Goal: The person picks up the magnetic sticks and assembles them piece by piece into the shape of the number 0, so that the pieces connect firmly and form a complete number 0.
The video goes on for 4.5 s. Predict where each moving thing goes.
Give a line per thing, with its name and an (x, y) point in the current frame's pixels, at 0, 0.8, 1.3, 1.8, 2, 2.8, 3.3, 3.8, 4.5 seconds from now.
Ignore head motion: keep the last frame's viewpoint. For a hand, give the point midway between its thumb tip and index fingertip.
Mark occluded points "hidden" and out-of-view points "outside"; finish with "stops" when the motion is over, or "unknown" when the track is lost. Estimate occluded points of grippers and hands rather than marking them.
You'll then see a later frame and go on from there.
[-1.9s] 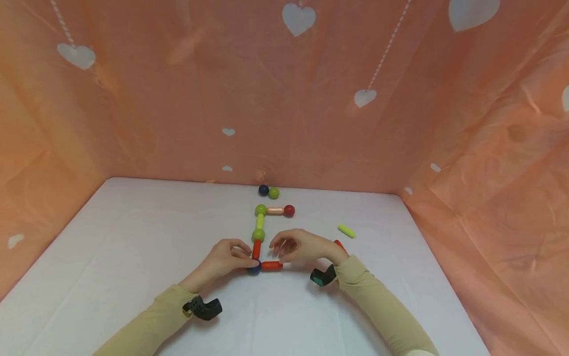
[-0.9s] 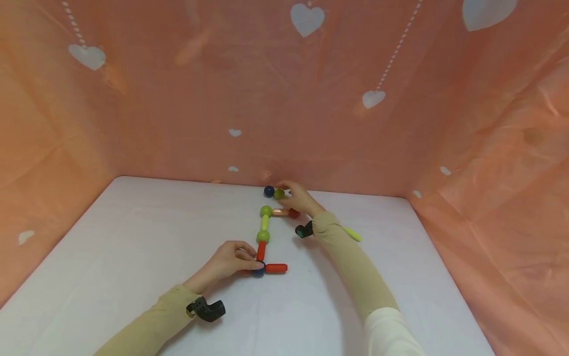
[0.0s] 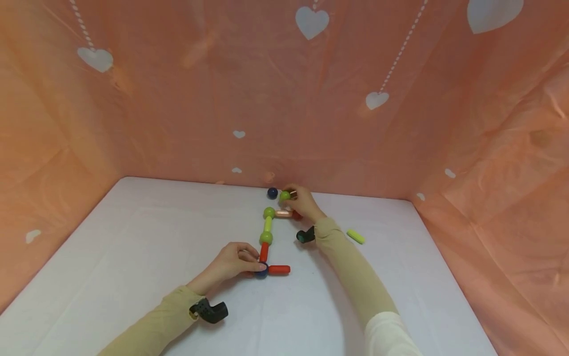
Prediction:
green magnetic ball: (285, 196) (307, 238) (302, 265) (298, 271) stops
right hand: (279, 196) (301, 240) (296, 266) (292, 273) (294, 271) (295, 272) (304, 265) (346, 242) (355, 248)

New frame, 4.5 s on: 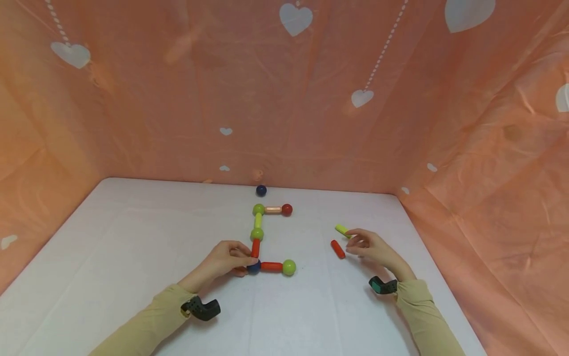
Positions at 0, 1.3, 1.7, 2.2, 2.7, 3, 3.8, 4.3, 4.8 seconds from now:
red magnetic stick: (338, 249) (326, 243) (303, 241) (290, 246) stops
left hand: (250, 259) (251, 259) (250, 259) (251, 259) (251, 260) (251, 260) (251, 260) (244, 240) (248, 193)
right hand: (343, 243) (319, 239) (300, 236) (286, 241) (285, 244) stops

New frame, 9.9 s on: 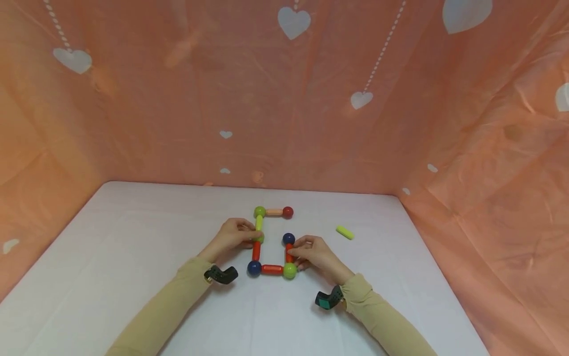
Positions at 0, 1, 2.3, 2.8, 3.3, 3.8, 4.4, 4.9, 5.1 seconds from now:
yellow-green magnetic stick: (345, 232) (345, 232) (342, 228) (323, 221) (293, 217) (287, 224) stops
right hand: (287, 251) (343, 216) (335, 228) (317, 218) (288, 213) (283, 219) (286, 220) stops

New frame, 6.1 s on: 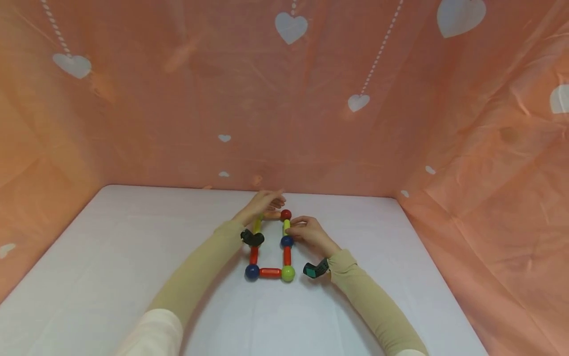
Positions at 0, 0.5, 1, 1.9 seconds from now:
left hand: (280, 196) (284, 197) (283, 197) (247, 241)

